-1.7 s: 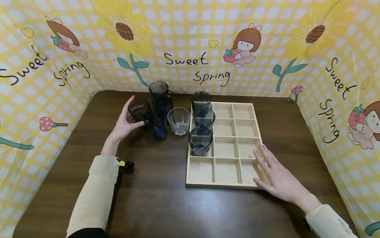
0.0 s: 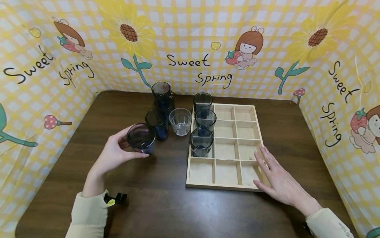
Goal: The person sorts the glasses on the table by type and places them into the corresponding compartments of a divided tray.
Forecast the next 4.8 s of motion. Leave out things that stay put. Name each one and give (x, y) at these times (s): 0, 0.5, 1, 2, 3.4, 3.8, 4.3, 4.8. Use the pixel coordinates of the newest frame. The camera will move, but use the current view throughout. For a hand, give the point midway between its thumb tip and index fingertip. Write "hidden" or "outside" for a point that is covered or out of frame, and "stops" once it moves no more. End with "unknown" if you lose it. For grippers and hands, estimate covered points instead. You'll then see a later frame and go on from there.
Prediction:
dark smoky glass tumbler: (142, 139) (173, 152) (190, 162) (201, 166) stops
left hand: (141, 141) (170, 152) (186, 160) (197, 165) (163, 144) (148, 129) (149, 121) (154, 119)

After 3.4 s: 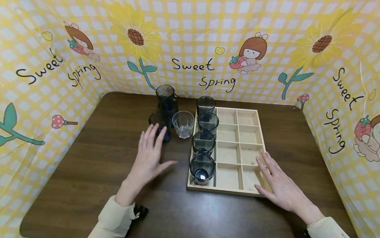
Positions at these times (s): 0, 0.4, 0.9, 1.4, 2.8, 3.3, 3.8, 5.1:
dark smoky glass tumbler: (160, 124) (160, 124) (160, 124) (160, 126) (181, 119) (210, 107) (224, 98) (228, 106)
left hand: (165, 146) (151, 131) (153, 123) (158, 121) (180, 119) (208, 102) (220, 93) (223, 102)

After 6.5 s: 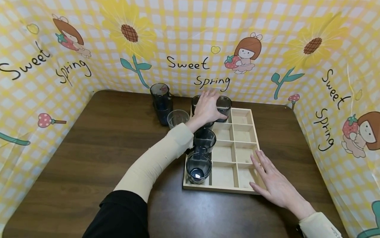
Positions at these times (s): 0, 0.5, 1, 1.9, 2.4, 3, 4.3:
left hand: (217, 106) (219, 107) (218, 106) (219, 104) (220, 99) (178, 83) (152, 91)

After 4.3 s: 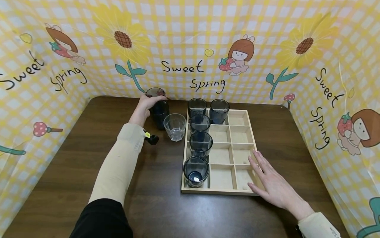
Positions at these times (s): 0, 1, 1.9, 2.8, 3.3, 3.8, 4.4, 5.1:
dark smoky glass tumbler: (156, 98) (149, 97) (150, 97) (137, 91) (146, 82) (175, 83) (217, 105) (228, 119)
left hand: (148, 96) (148, 93) (146, 94) (135, 86) (144, 79) (173, 80) (213, 98) (224, 117)

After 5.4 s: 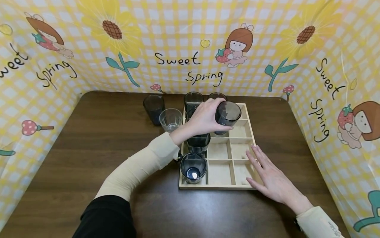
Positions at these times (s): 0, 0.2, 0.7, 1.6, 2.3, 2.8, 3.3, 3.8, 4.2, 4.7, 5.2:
dark smoky glass tumbler: (226, 117) (224, 119) (224, 124) (216, 125) stops
dark smoky glass tumbler: (154, 109) (154, 109) (154, 109) (154, 109) (154, 109) (154, 109) (154, 109) (151, 110) (148, 110) (141, 102) (143, 97)
left hand: (222, 115) (220, 117) (221, 122) (217, 121) (198, 88) (151, 91) (149, 100) (152, 103) (149, 102) (139, 91) (140, 84)

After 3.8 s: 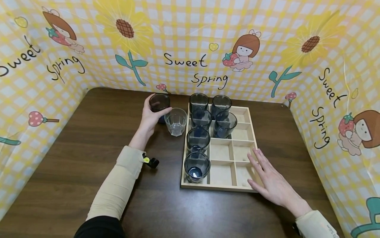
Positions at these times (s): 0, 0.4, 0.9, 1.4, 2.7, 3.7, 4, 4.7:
dark smoky glass tumbler: (160, 107) (157, 107) (152, 98) (156, 92) (217, 120) (224, 137) (224, 140) (224, 143)
left hand: (157, 101) (155, 101) (147, 89) (149, 83) (210, 109) (221, 134) (221, 136) (221, 141)

